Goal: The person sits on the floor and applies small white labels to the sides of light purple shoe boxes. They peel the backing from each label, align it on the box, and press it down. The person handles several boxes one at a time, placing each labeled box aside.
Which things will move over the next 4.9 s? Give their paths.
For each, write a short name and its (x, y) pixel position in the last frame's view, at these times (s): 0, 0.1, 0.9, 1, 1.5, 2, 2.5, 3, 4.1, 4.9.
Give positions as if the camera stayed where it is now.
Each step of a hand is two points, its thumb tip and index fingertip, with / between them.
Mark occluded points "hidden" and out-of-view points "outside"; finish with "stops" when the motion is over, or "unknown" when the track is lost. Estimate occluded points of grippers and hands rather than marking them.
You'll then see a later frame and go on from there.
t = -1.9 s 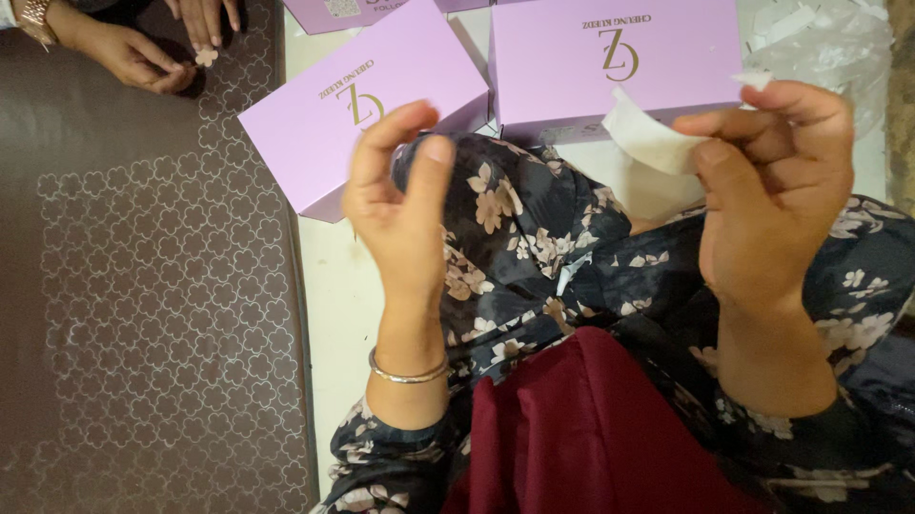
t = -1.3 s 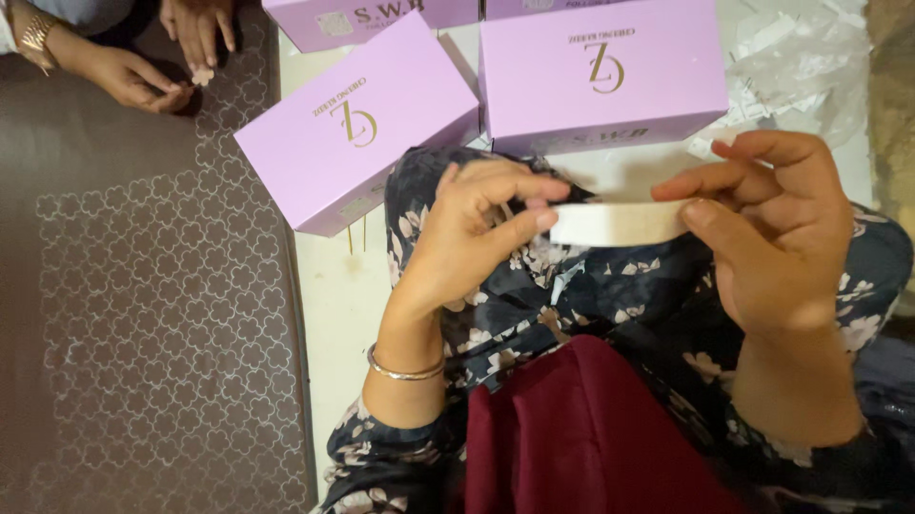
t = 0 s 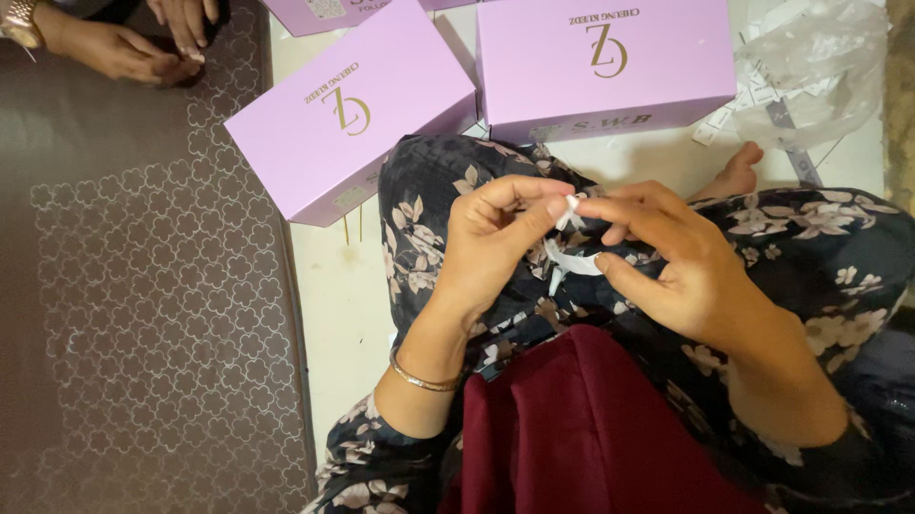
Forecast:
light purple shoe box: (606, 64) (606, 64) (606, 64) (606, 64) (600, 60) (636, 46) (680, 173) (677, 146) (707, 178) (701, 182)
white label printed VIGNA COFFE 41: (578, 260) (578, 263) (676, 169) (704, 93) (729, 30) (600, 176) (815, 122) (785, 111) (740, 152) (701, 173)
thin white backing strip: (570, 213) (571, 216) (472, 256) hidden hidden hidden hidden hidden hidden hidden
left hand: (553, 204)/(565, 193) (558, 211)/(566, 197) (453, 263)/(470, 235) (458, 257)/(469, 205) (552, 162)/(531, 84) (635, 176)/(564, 83) (552, 226)/(573, 77) (560, 213)/(579, 24) (612, 237)/(648, 146) (615, 251)/(640, 143)
right hand: (604, 266)/(580, 210) (603, 268)/(579, 212) (726, 166)/(738, 90) (758, 92)/(791, 35) (753, 23)/(748, 22) (676, 204)/(743, 86) outside (871, 123)/(833, 80) (830, 179)/(859, 130) (754, 199)/(799, 151)

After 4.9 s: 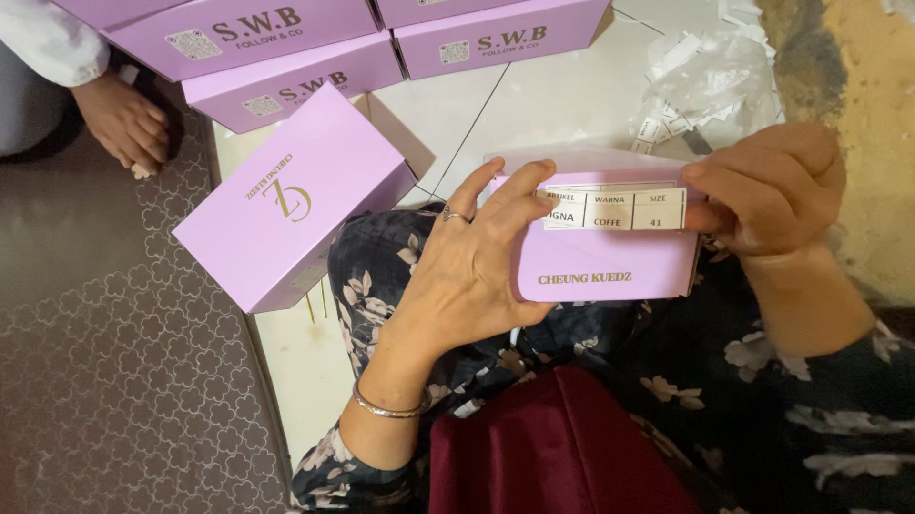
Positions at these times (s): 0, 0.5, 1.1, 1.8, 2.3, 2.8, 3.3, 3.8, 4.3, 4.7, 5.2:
light purple shoe box: (600, 228) (601, 232) (605, 228) (604, 229) (603, 231) (605, 229) (603, 228) (604, 224) (604, 222) (607, 219) (602, 209)
white label printed VIGNA COFFE 41: (612, 210) (618, 209) (614, 210) (617, 209) (615, 211) (613, 209) (611, 207) (611, 203) (609, 200) (611, 193) (607, 180)
left hand: (553, 290)/(544, 198) (552, 293)/(550, 201) (554, 298)/(553, 201) (551, 290)/(561, 205) (551, 295)/(562, 212) (550, 295)/(564, 213) (552, 293)/(567, 212) (553, 291)/(568, 208) (550, 287)/(568, 202) (551, 280)/(570, 197) (559, 268)/(569, 187)
right hand: (667, 224)/(695, 176) (671, 216)/(701, 173) (664, 212)/(699, 178) (667, 207)/(701, 181) (665, 218)/(694, 181) (668, 225)/(685, 188) (674, 226)/(676, 196) (674, 223)/(674, 195) (675, 214)/(672, 185) (688, 182)/(656, 182) (709, 154)/(707, 120)

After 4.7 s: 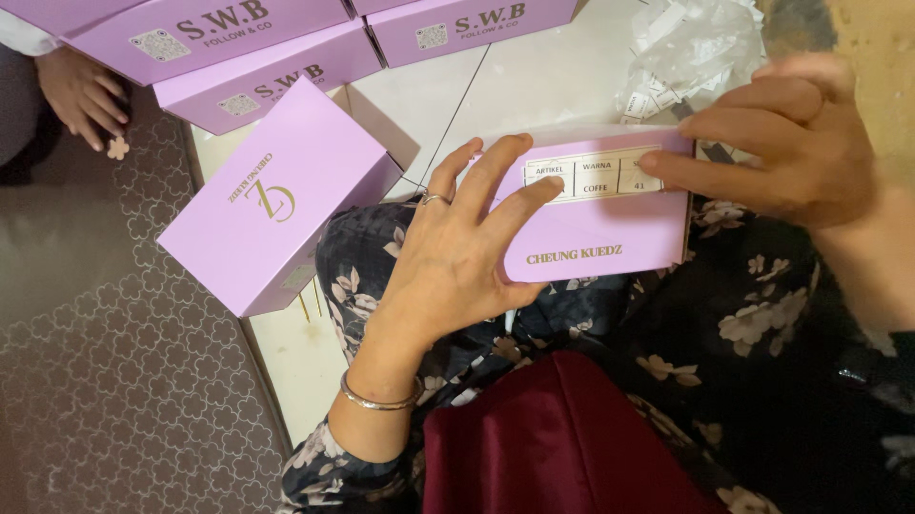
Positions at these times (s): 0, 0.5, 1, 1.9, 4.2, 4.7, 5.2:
light purple shoe box: (590, 203) (585, 201) (604, 215) (577, 210) hidden hidden outside
white label printed VIGNA COFFE 41: (595, 177) (590, 163) (593, 170) (569, 157) hidden hidden hidden
left hand: (540, 267)/(552, 183) (547, 255)/(552, 172) (552, 265)/(557, 184) (538, 262)/(527, 184) (442, 203)/(431, 171) (443, 202)/(435, 170) (437, 190)/(440, 183)
right hand: (673, 161)/(641, 163) (692, 132)/(689, 98) (589, 168)/(689, 60) (680, 144)/(709, 66) unknown

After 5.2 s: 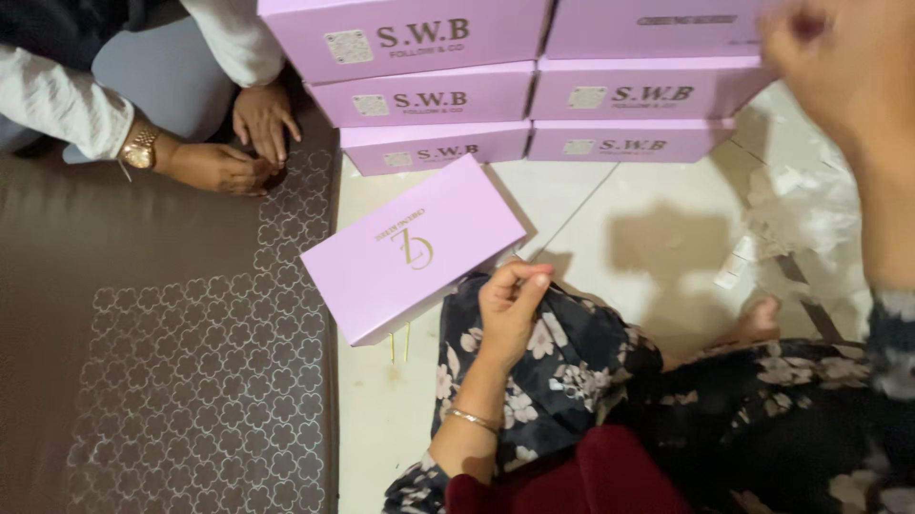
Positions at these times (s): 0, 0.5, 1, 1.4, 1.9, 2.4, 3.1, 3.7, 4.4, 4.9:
light purple shoe box: (415, 248) (415, 248) (415, 248) (417, 252) (408, 244) (542, 215) (575, 230) (586, 232) stops
white label printed VIGNA HITAM: hidden hidden hidden hidden hidden hidden hidden hidden (707, 200) (681, 208)
clear plastic bag of labels: (803, 221) (803, 221) (823, 219) (785, 231) (800, 220) (800, 220) (796, 238) (801, 237) (841, 245) (841, 245)
left hand: (549, 273)/(553, 267) (397, 32)/(294, 22) (398, 18)/outside (366, 244)/(298, 215) (351, 266)/(318, 273) (467, 219)/(423, 223) (496, 222)/(437, 184) (491, 204)/(466, 162) (672, 215)/(666, 193) (623, 209)/(637, 217)
right hand: (762, 57)/(776, 55) (768, 201)/(775, 198) (751, 211)/(749, 215) (735, 267)/(748, 249) (712, 282)/(703, 262) (691, 274)/(712, 231) (737, 236)/(751, 236) (761, 220)/(761, 206) (734, 196)/(713, 184) (715, 211)/(713, 196)

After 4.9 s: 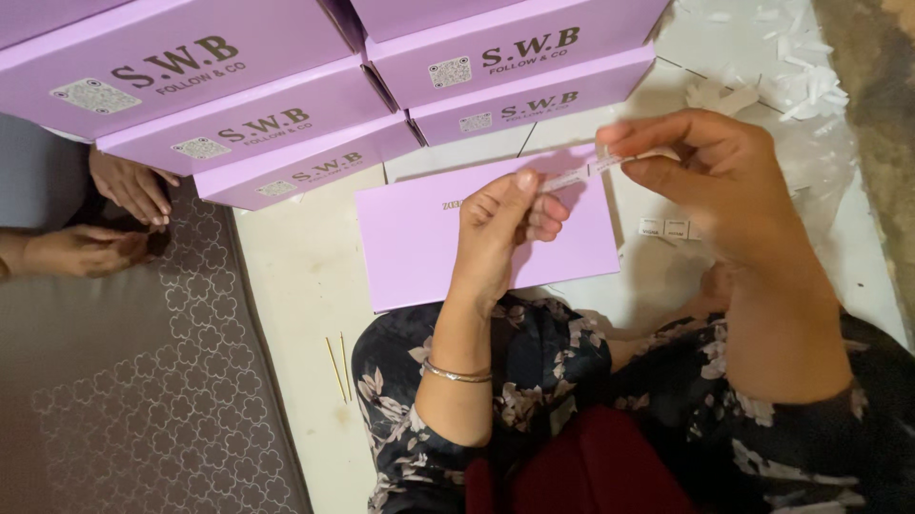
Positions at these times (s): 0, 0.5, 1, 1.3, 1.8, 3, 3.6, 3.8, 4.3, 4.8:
white label printed VIGNA HITAM: (593, 168) (595, 177) (619, 185) (593, 184) (598, 176) (519, 241) (529, 236) (532, 231) (533, 221) (548, 229)
left hand: (532, 182)/(554, 184) (539, 203)/(533, 180) (538, 201)/(559, 191) (562, 216)/(561, 180) (579, 224)/(559, 175) (563, 228)/(551, 217) (565, 225)/(565, 227) (567, 224)/(569, 234) (567, 214)/(569, 219) (578, 218)/(549, 196)
right hand: (630, 166)/(623, 150) (636, 184)/(622, 130) (595, 196)/(623, 96) (606, 193)/(624, 107) (603, 176)/(599, 160) (585, 222)/(594, 209) (572, 229)/(588, 213) (576, 232)/(592, 214) (603, 217)/(592, 196) (586, 234)/(581, 214)

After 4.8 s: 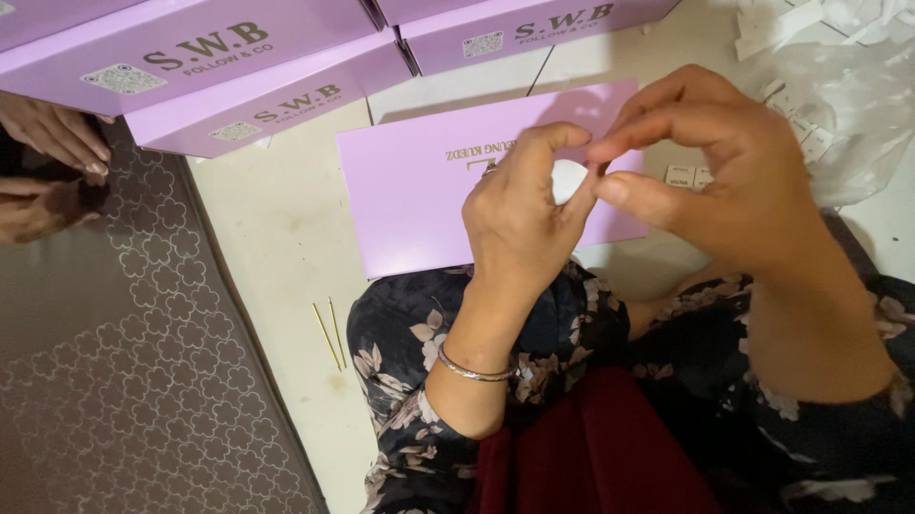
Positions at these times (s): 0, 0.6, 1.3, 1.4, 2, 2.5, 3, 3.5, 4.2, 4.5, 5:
white label printed VIGNA HITAM: (568, 178) (598, 159) (608, 158) (612, 165) (632, 153) (633, 199) (627, 189) (607, 108) (598, 110) (591, 120) (623, 132)
left hand: (605, 165)/(572, 138) (579, 152)/(574, 154) (600, 159)/(592, 169) (601, 163)/(594, 173) (582, 166)/(594, 165) (595, 198)/(591, 203) (597, 197)/(600, 199) (588, 172)/(575, 170) (601, 190)/(587, 182) stops
right hand: (617, 186)/(612, 160) (639, 151)/(645, 142) (631, 169)/(644, 161) (633, 162)/(645, 150) (641, 157)/(637, 129) (649, 208)/(606, 160) (639, 194)/(615, 141) (628, 181)/(631, 173) (620, 187)/(637, 180) (626, 192)/(639, 190) (623, 195)/(634, 184)

